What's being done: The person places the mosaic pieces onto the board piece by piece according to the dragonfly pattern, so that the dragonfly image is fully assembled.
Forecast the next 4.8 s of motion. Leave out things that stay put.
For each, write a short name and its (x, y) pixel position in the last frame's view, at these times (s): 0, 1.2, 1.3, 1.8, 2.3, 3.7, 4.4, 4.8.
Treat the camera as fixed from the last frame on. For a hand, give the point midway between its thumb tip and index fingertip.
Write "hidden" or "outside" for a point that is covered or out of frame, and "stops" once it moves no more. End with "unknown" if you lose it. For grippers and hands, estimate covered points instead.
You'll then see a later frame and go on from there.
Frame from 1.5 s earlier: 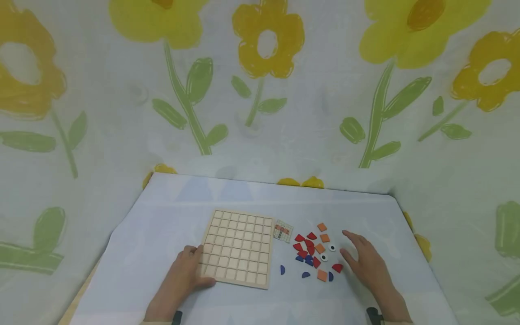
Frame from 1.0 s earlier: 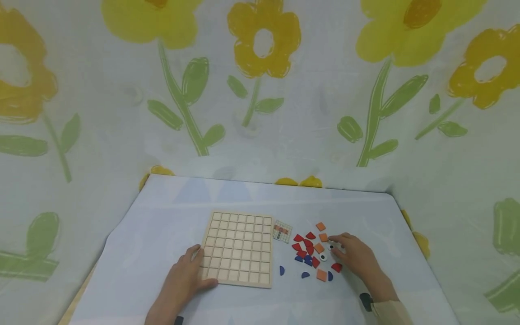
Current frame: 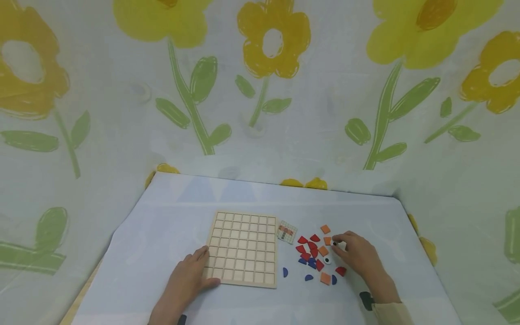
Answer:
white eye tile with black pupil: (335, 243) (249, 224) (245, 224) (237, 223) stops
right hand: (331, 247) (245, 228) (241, 227) (232, 224) (232, 225) (243, 226) (304, 245) (331, 253)

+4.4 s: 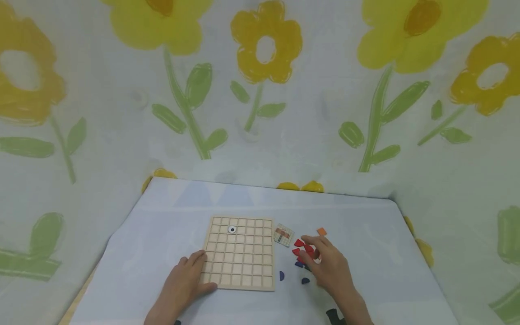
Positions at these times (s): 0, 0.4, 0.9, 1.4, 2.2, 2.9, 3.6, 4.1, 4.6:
white eye tile with black pupil: (323, 263) (323, 263) (323, 263) (322, 263) (323, 259) (299, 242) (267, 234) (245, 226) (240, 227)
right hand: (299, 248) (326, 256) (323, 267) (320, 269) (321, 262) (297, 247) (263, 236) (242, 229) (236, 229)

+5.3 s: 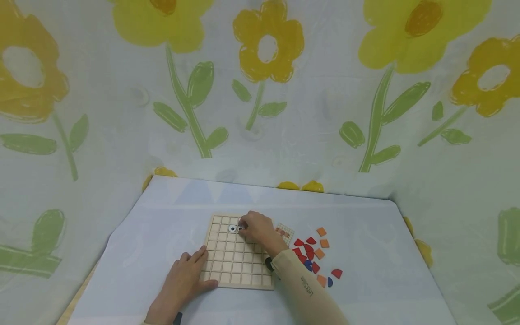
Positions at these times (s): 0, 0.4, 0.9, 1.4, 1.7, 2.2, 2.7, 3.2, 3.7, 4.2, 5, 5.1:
red quarter-circle tile: (309, 249) (309, 249) (309, 249) (309, 249) (309, 249) (308, 248) (308, 247) (308, 248) (309, 249) (305, 245) (283, 239) (279, 239)
right hand: (237, 230) (237, 231) (237, 230) (240, 227) (255, 228) (300, 241) (304, 251) (305, 254) (306, 255) (303, 249) (280, 241) (276, 241)

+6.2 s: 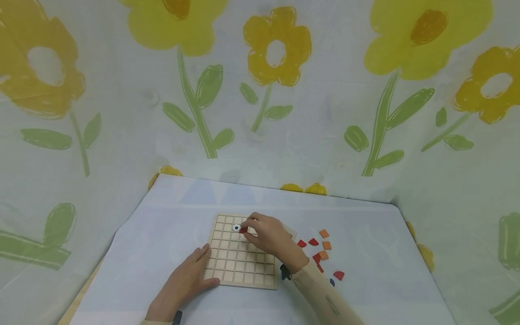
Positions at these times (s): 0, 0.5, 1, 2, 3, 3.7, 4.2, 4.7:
right hand: (240, 234) (232, 236) (231, 240) (231, 241) (264, 237) (308, 241) (313, 245) (308, 246)

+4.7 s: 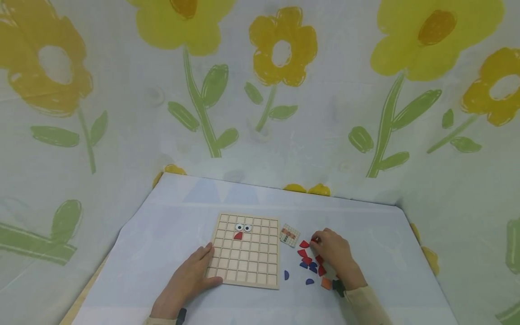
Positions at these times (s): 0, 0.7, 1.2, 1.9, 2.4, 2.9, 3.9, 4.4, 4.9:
red quarter-circle tile: (316, 239) (314, 242) (315, 243) (316, 237) (285, 226) (257, 228) (247, 234) stops
right hand: (311, 246) (310, 246) (311, 248) (310, 243) (282, 230) (253, 230) (242, 237) stops

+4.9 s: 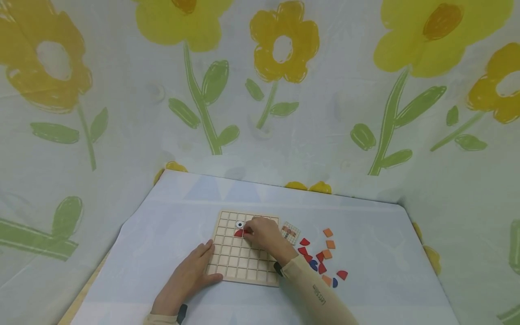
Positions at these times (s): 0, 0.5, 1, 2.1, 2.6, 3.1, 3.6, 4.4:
red quarter-circle tile: (305, 242) (305, 242) hidden (302, 248) (301, 249) (300, 249) (298, 252) (296, 255)
right hand: (242, 235) (254, 233) (291, 236) (299, 253) (297, 255) (295, 256) (294, 257) (293, 260)

